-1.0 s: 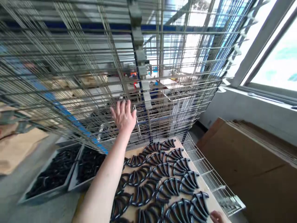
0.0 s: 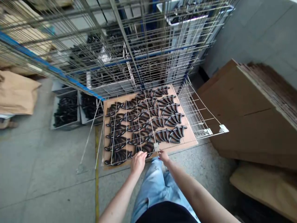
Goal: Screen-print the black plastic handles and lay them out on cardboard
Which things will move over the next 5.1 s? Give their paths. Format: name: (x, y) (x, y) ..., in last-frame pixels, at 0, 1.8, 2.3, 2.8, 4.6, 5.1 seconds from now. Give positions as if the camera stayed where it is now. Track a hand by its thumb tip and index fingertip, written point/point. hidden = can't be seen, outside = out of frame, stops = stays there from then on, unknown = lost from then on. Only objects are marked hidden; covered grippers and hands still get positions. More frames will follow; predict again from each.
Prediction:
hinged wire rack shelf: (149, 121) (192, 106) (192, 106) hidden hidden hidden
plain creased cardboard sheet: (251, 118) hidden outside hidden hidden hidden

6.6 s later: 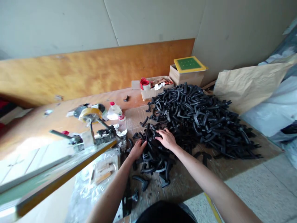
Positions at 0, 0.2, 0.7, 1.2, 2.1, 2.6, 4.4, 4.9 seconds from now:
yellow-edged screen printing frame: (46, 177) (46, 177) (46, 177) (46, 177) (49, 211) (83, 203) outside outside
small squeegee: hidden hidden (88, 141) (88, 141) (88, 141) (87, 162) (36, 167) (36, 167)
bunch of black plastic handles: (152, 147) (151, 154) outside stops
black plastic handle: hidden hidden (124, 170) (79, 183) hidden hidden hidden outside
black plastic handle: hidden hidden hidden hidden hidden hidden (124, 157) (97, 173)
left hand: (146, 142)/(145, 141) (143, 154)/(140, 147) (89, 200)/(96, 193) (34, 222)/(49, 211) outside/(15, 207) (51, 214)/(65, 197) unknown
right hand: (156, 138)/(156, 132) (160, 132)/(160, 129) (128, 166)/(127, 164) (95, 178)/(92, 176) (117, 152)/(119, 151) (89, 163)/(91, 162) (125, 166)/(122, 167) (98, 177)/(98, 174)

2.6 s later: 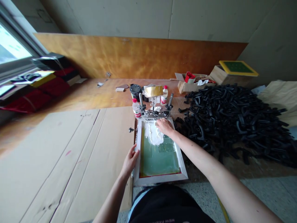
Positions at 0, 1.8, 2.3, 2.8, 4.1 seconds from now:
yellow-edged screen printing frame: (159, 151) (161, 119) (161, 119) (161, 146) (160, 146)
small squeegee: (157, 125) (161, 110) stops
black plastic handle: hidden (179, 131) (161, 136) hidden hidden
right hand: (157, 127)/(157, 126) (180, 138)/(176, 138) (161, 139)/(161, 137) (174, 129)/(171, 131) (166, 111)/(165, 106)

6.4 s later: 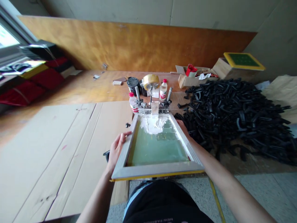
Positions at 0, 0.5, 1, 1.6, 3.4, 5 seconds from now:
yellow-edged screen printing frame: (156, 145) (155, 145) (156, 145) (158, 117) (156, 141) (157, 118)
small squeegee: (155, 109) (152, 128) (154, 133) (155, 104) stops
black plastic handle: hidden hidden hidden (156, 132) (105, 160) (105, 160)
left hand: (125, 136)/(131, 134) (135, 145)/(133, 140) (135, 144)/(132, 139) (120, 114)/(126, 112) (123, 132)/(129, 131) (126, 120)/(132, 119)
right hand: (175, 121)/(172, 119) (156, 128)/(155, 129) (156, 134)/(154, 133) (164, 131)/(163, 126) unknown

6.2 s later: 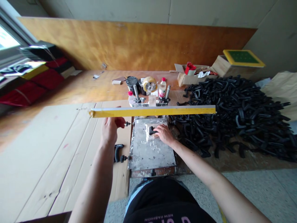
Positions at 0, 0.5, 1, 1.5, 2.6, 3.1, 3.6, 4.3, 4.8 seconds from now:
yellow-edged screen printing frame: (152, 111) (154, 143) (153, 143) (154, 143) (150, 112) (150, 112) (154, 143) stops
small squeegee: (152, 101) (152, 101) (152, 133) (151, 113) (155, 103) (155, 103) (155, 103) (152, 126) (153, 108)
black plastic handle: (153, 131) hidden hidden hidden (98, 172) (98, 167) stops
black plastic handle: hidden hidden hidden hidden (185, 132) (155, 130) hidden hidden hidden
left hand: (113, 110)/(122, 113) (130, 141)/(130, 136) (134, 143)/(133, 139) (131, 140)/(130, 136) (97, 172)/(103, 173) (107, 128)/(112, 130) (124, 135)/(130, 133) (134, 143)/(133, 139) (125, 134)/(128, 132)
right hand: (155, 134)/(153, 132) (171, 116)/(170, 111) (157, 134)/(156, 136) (151, 118)/(149, 110) (187, 139)/(183, 135) (159, 133)/(156, 131) unknown

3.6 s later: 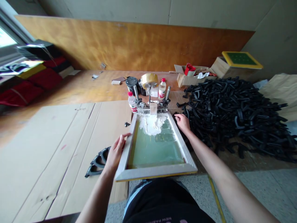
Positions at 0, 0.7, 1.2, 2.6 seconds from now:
yellow-edged screen printing frame: (155, 144) (154, 143) (154, 143) (173, 108)
small squeegee: (154, 109) (153, 127) (153, 109) (152, 99)
left hand: (125, 136)/(130, 134) (134, 145)/(133, 141) (125, 136)/(128, 133) (148, 137)/(152, 139)

